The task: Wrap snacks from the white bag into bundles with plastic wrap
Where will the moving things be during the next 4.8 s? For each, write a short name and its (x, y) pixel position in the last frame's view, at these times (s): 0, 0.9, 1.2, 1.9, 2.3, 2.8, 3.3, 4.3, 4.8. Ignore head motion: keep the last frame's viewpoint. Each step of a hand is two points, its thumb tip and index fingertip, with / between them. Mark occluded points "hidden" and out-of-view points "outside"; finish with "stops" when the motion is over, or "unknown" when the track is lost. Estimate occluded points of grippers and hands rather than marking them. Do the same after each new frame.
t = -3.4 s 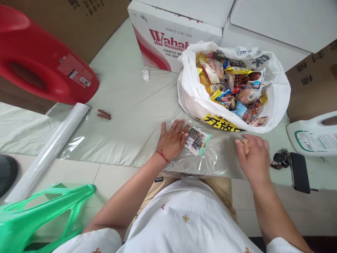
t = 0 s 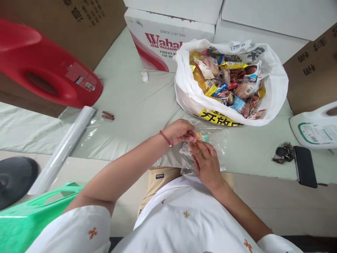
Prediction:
green and white snack packet: (196, 143) (196, 148) (197, 152) (199, 151) (203, 149) (197, 144) (198, 142) (199, 148) (200, 151)
small tan wrapped snack: (197, 136) (197, 146) (199, 146) (202, 146) (204, 145) hidden hidden hidden hidden
clear plastic wrap sheet: (210, 146) (210, 149) (211, 152) (210, 153) (200, 155) (195, 151) (194, 147) (195, 144) (197, 155)
right hand: (195, 157)/(188, 144) (196, 158)/(198, 161) (202, 167)/(205, 177) (223, 143)/(224, 146) (213, 142)/(215, 146) (194, 146)/(194, 144) (193, 147)/(191, 139) (192, 164)/(185, 155) (217, 177)/(214, 168)

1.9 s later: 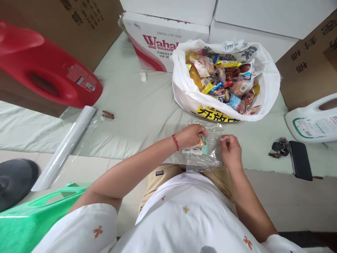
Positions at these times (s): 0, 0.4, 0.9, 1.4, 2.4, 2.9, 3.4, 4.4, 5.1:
green and white snack packet: (196, 148) (201, 145) (194, 141) (195, 139) (196, 145) (198, 147) (195, 148) (196, 145) (196, 145)
clear plastic wrap sheet: (207, 149) (197, 151) (193, 146) (192, 143) (192, 140) (195, 151) (193, 146) stops
left hand: (198, 142)/(207, 139) (202, 142)/(210, 129) (197, 128)/(199, 120) (196, 129)/(202, 125) (197, 137)/(204, 137) (197, 141)/(203, 138) (198, 141)/(200, 141) (191, 138)/(195, 135) (189, 138)/(194, 131)
right hand: (220, 138)/(221, 142) (209, 136)/(212, 141) (192, 142)/(191, 140) (191, 143)/(188, 136) (190, 160)/(183, 151) (215, 172)/(211, 162) (201, 149)/(197, 150) (186, 123)/(189, 124) (202, 139)/(189, 133)

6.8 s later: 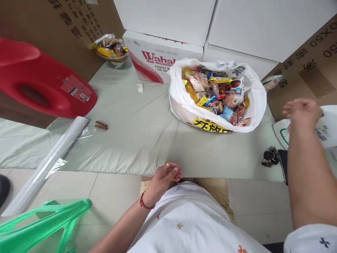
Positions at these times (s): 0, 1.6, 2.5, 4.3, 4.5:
clear plastic bowl: (114, 56) (110, 59) (197, 54) (153, 127) (153, 127)
small pile of assorted snack packets: (111, 47) (108, 52) (191, 37) (218, 101) (218, 101)
white snack packet with orange print: hidden hidden (92, 50) (103, 73) (106, 76)
left hand: (181, 166)/(180, 171) (117, 67)/(119, 70) (169, 75)/(160, 77) (120, 82)/(109, 75) unknown
right hand: (287, 103)/(279, 104) (207, 165)/(205, 162) stops

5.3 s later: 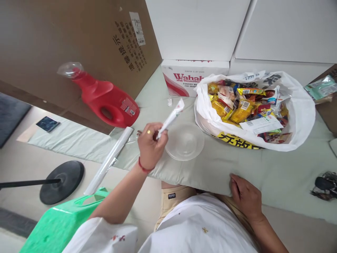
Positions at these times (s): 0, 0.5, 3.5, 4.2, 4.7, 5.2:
white snack packet with orange print: (171, 118) (231, 107) stops
roll of plastic wrap: (110, 160) (110, 160) (110, 160) (114, 159) (187, 160) (179, 158)
left hand: (163, 129)/(164, 128) (225, 137)/(218, 119) (185, 174)/(190, 173) (120, 175)/(112, 182) (185, 173)/(186, 180) (186, 174)/(185, 171)

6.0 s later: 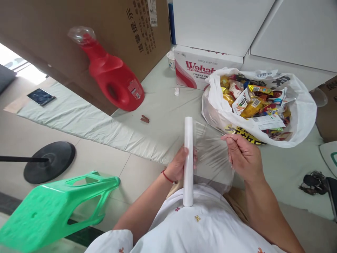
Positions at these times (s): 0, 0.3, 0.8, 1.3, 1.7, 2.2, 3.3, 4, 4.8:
roll of plastic wrap: (189, 161) (184, 156) (182, 159) (174, 158) (173, 161) (178, 152) (131, 154) (118, 138) (118, 138)
clear plastic wrap sheet: (213, 156) (220, 157) (224, 158) (224, 160) (225, 166) (224, 161) (215, 156) (216, 155) (230, 158)
left hand: (192, 150)/(192, 149) (186, 148)/(186, 149) (189, 149)/(184, 148) (185, 151)/(176, 148) (186, 148)/(176, 144) (185, 139)/(177, 136) (140, 126)/(131, 127) (177, 132)/(177, 131) (222, 155)/(231, 158)
right hand: (229, 139)/(221, 140) (247, 142)/(239, 140) (262, 146)/(254, 143) (264, 154)/(259, 153) (264, 160)/(259, 160) (266, 159)/(265, 161) (211, 146)/(211, 133) (211, 143)/(210, 133) unknown

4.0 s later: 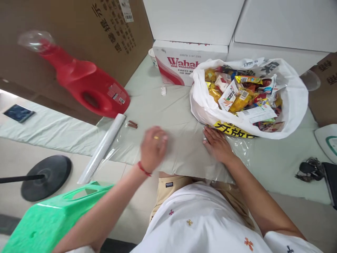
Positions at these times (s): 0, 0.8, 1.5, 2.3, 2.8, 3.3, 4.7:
clear plastic wrap sheet: (211, 153) (224, 155) (220, 156) (228, 163) (223, 161) (231, 161) (225, 162)
left hand: (164, 136)/(165, 135) (215, 154)/(224, 156) (201, 173)/(207, 169) (200, 166)/(213, 163) (192, 145)/(208, 148) (209, 142)/(216, 137) (197, 140)/(209, 137)

